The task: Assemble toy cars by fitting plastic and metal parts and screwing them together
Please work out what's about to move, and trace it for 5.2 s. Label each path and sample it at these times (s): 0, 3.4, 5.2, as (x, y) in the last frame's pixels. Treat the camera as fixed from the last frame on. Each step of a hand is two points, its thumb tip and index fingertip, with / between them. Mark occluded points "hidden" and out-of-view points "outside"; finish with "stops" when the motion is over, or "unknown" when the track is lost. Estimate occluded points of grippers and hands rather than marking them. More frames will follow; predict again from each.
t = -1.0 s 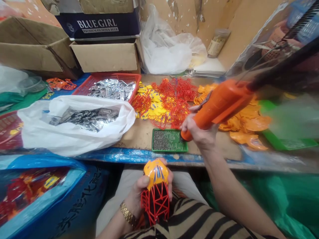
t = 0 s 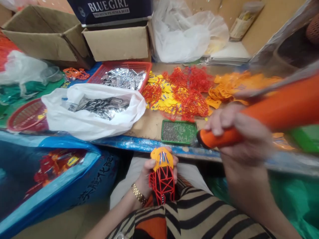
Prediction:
orange and red toy car: (162, 175) (150, 181) (152, 173)
orange electric screwdriver: (267, 113) (290, 93) (257, 96)
left hand: (155, 162)/(168, 153) (146, 158)/(160, 146) (143, 166)/(160, 151)
right hand: (224, 115)/(230, 122) (219, 108)/(231, 98) (203, 111)/(215, 100)

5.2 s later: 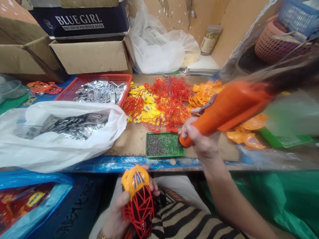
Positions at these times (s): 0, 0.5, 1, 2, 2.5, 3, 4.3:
orange and red toy car: (138, 199) (139, 203) (139, 204) (140, 203) (144, 198) (147, 201) (151, 198)
orange electric screwdriver: (229, 110) (223, 113) (226, 114) (226, 114) (245, 123) hidden hidden
left hand: (127, 193)/(147, 169) (127, 198)/(147, 172) (128, 195)/(147, 173) (128, 188)/(148, 168) (132, 179)/(151, 169) (133, 181)/(158, 181) (142, 177)/(156, 180)
right hand: (184, 125)/(194, 114) (184, 124)/(192, 115) (186, 125)/(194, 117) (186, 125)/(194, 117) (201, 132)/(209, 128) (162, 173)/(181, 123) unknown

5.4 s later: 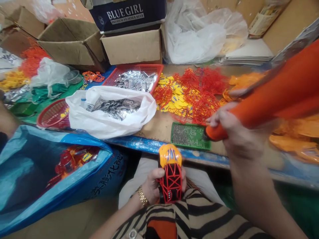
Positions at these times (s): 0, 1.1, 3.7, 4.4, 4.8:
orange electric screwdriver: (272, 96) outside stops
right hand: (218, 111)/(232, 100) (200, 141)/(194, 136) (175, 101)/(174, 95) (188, 79)/(187, 74) (171, 102)/(174, 97)

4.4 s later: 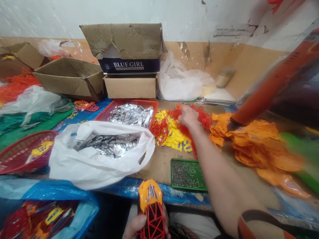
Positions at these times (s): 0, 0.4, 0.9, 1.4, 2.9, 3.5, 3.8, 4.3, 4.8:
orange and red toy car: hidden hidden (149, 207) (149, 213) (158, 220) (161, 209) (162, 209) (162, 207) (160, 205)
yellow plastic car roof panel: hidden hidden (171, 151) (166, 183) (177, 194) (169, 214) (170, 213) (169, 210) (169, 210)
right hand: (182, 117)/(180, 112) (167, 136)/(169, 130) (166, 154)/(167, 146) (167, 192)/(162, 176) (177, 192)/(171, 186) (172, 218)/(163, 202) (173, 218)/(164, 199) (176, 220)/(164, 195) (177, 215)/(167, 190)

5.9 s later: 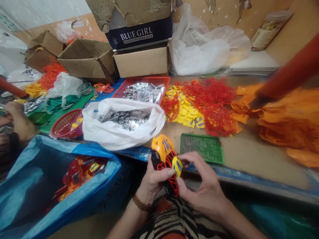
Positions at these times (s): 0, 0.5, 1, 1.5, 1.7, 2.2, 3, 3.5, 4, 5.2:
orange and red toy car: (165, 164) (165, 164) (166, 165) (169, 170) (169, 171) (176, 175) (170, 170) (173, 169) (176, 169) (182, 172)
orange electric screwdriver: (290, 73) (290, 73) (290, 73) (290, 73) (290, 73) (290, 73) (290, 73) (290, 73) outside (296, 109)
yellow plastic car roof panel: (177, 165) (177, 166) (177, 168) (176, 176) (174, 178) (179, 179) (170, 170) (173, 172) (177, 173) (185, 175)
left hand: (175, 170)/(176, 154) (177, 171)/(175, 153) (175, 171)/(172, 154) (162, 167)/(174, 151) (160, 165)/(175, 151) (161, 162)/(170, 155) (171, 165)/(182, 156) unknown
right hand: (182, 176)/(178, 162) (182, 178)/(177, 162) (179, 179)/(177, 164) (176, 179)/(184, 167) (176, 180)/(182, 159) (179, 185)/(175, 164) (192, 170)/(189, 163) outside (271, 77)/(292, 62) (224, 124)/(232, 122)

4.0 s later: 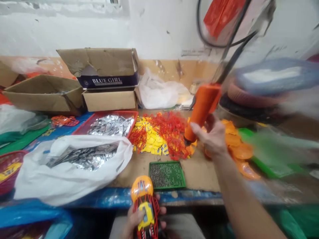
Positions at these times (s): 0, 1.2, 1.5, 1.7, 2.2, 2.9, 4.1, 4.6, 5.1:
orange and red toy car: (145, 208) (151, 211) (151, 210) (150, 210) (150, 210) (150, 210) (152, 212) stops
orange electric screwdriver: (202, 112) (208, 138) (202, 138) (201, 138) (199, 139) (206, 136) (219, 165) (220, 168) hidden
yellow plastic car roof panel: (146, 214) (153, 213) (153, 213) (153, 212) (153, 212) (153, 211) (156, 212) stops
left hand: (145, 207)/(153, 197) (154, 207)/(155, 197) (154, 207)/(155, 196) (153, 208)/(154, 197) (154, 206)/(155, 196) (155, 205)/(152, 195) (159, 210)/(151, 193) stops
right hand: (189, 121)/(197, 113) (174, 153)/(178, 151) (171, 153)/(175, 152) (171, 153)/(175, 152) (170, 154)/(175, 147) (174, 153)/(180, 146) (171, 183)/(176, 181) (167, 186)/(173, 187) unknown

